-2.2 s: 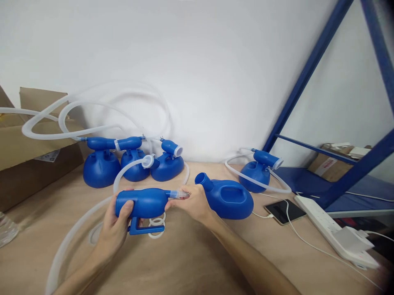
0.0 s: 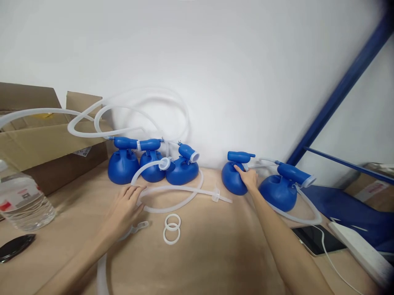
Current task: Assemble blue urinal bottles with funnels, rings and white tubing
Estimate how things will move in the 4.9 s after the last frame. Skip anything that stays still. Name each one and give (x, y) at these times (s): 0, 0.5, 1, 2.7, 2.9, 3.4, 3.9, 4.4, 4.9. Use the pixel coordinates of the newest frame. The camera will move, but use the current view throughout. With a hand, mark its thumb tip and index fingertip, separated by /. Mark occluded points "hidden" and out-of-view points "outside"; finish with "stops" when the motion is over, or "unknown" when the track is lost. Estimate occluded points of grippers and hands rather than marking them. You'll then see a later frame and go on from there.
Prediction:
white corrugated tube: (140, 197) (137, 201) (138, 200) (162, 209) (176, 212) (178, 203) (175, 199) (170, 206) (170, 206)
white corrugated tube: (135, 178) (135, 178) (135, 178) (135, 178) (135, 178) (135, 178) (135, 178) (141, 202) (140, 204)
left hand: (142, 200)/(146, 189) (135, 201)/(134, 190) (142, 201)/(141, 202) unknown
right hand: (235, 166)/(241, 172) (235, 169)/(244, 162) (280, 236)/(277, 224) (236, 194)/(231, 186) (241, 192)/(239, 185) (229, 192)/(228, 186) (226, 184)/(220, 176) (208, 192)/(202, 186) (195, 171)/(200, 155)

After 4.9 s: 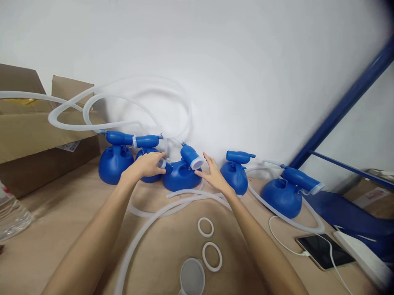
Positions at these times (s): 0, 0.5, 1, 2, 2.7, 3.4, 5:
white corrugated tube: (133, 210) (148, 212) (147, 213) (150, 213) (147, 219) (163, 226) (163, 226)
white threaded ring: (163, 163) hidden hidden hidden (157, 164) hidden (202, 244)
left hand: (164, 170)/(167, 158) (169, 167)/(169, 168) (173, 167)/(169, 168) (164, 160)/(158, 162) (152, 157)/(151, 159) (171, 162)/(159, 169) (206, 206)/(205, 202)
right hand: (196, 172)/(202, 154) (188, 177)/(193, 165) (188, 176)/(191, 165) (188, 176)/(191, 166) (190, 176)/(193, 165) (190, 176)/(193, 165) (192, 178)/(203, 149)

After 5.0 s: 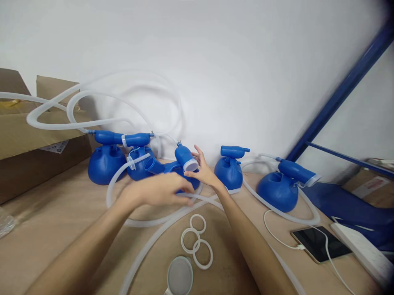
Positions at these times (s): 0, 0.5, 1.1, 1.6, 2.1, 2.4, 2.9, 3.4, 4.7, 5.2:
blue funnel with handle: (185, 157) (187, 156) (202, 155) (208, 155) (215, 155) (215, 156) (221, 157) (228, 161) (203, 158) (199, 154)
white corrugated tube: (137, 224) (137, 224) (137, 224) (137, 224) (137, 224) (137, 224) (139, 229) (146, 232) (139, 235) (139, 235)
translucent lid with strap: (191, 166) (194, 165) (215, 160) (229, 154) (238, 149) (237, 149) (246, 148) (255, 149) hidden (228, 147)
left hand: (193, 202)/(194, 198) (169, 171)/(163, 164) (170, 165)/(166, 154) (182, 149)/(183, 151) (178, 152)/(187, 153) (186, 155)/(188, 155) (204, 167)/(204, 154) (207, 167)/(193, 173) (197, 170)/(194, 147) (197, 167)/(192, 144)
right hand: (183, 175)/(195, 145) (187, 168)/(191, 153) (214, 166)/(205, 149) (223, 160)/(218, 146) (233, 148)/(231, 147) (234, 149)/(231, 148) (244, 149)/(234, 145) (256, 151)/(241, 147) (223, 142)/(212, 144) (237, 131)/(223, 134)

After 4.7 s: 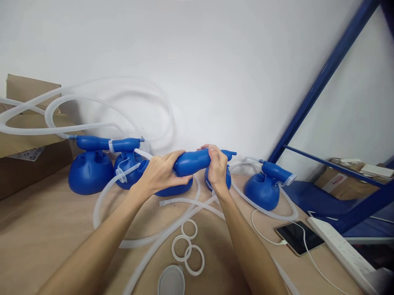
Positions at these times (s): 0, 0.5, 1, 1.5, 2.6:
blue funnel with handle: (193, 162) (189, 159) (173, 144) (172, 143) (180, 161)
translucent lid with strap: hidden (216, 151) (213, 147) (199, 149) (209, 252)
large white ring: hidden (210, 153) (192, 132) (191, 132) (204, 157)
left hand: (187, 174)/(184, 152) (187, 171)/(182, 148) (176, 154)/(168, 140) (172, 153)/(168, 145) (178, 171)/(178, 155)
right hand: (211, 146)/(201, 148) (223, 137)/(211, 138) (198, 149)/(209, 133) (192, 151)/(190, 153) (202, 161)/(205, 167)

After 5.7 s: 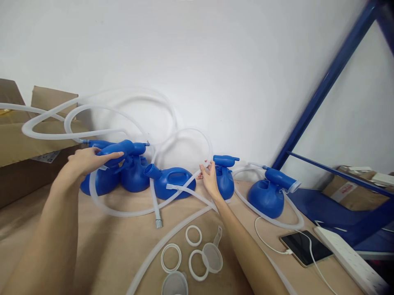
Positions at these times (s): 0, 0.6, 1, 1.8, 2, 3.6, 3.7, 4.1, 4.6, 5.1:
blue funnel with handle: hidden hidden (118, 156) (139, 156) (164, 177) hidden (160, 225) (155, 167) (173, 149) (179, 156)
white corrugated tube: (182, 188) (178, 183) (183, 175) (262, 180) (315, 282) (241, 237) stops
right hand: (199, 164)/(204, 162) (203, 162)/(206, 161) (210, 154)/(213, 150) (313, 128)/(305, 114) (354, 156)/(324, 148) unknown

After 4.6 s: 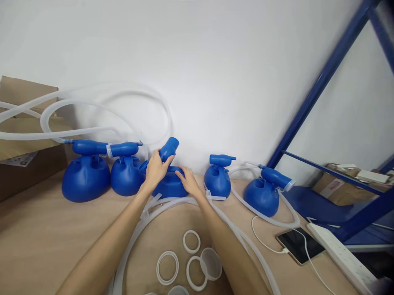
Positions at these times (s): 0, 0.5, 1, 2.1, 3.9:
blue urinal bottle: (171, 184) (172, 185) (178, 179) (189, 178) (189, 178)
blue funnel with handle: (168, 149) (174, 157) (186, 158) stops
blue urinal bottle with funnel: (127, 175) (127, 175) (127, 175) (127, 175) (145, 182)
left hand: (172, 155)/(162, 149) (179, 162)/(170, 158) (171, 155)/(160, 154) (141, 150)/(134, 146) unknown
right hand: (176, 170)/(175, 166) (178, 170)/(180, 165) (185, 167)/(187, 164) (167, 174)/(167, 163) (152, 149)/(157, 150)

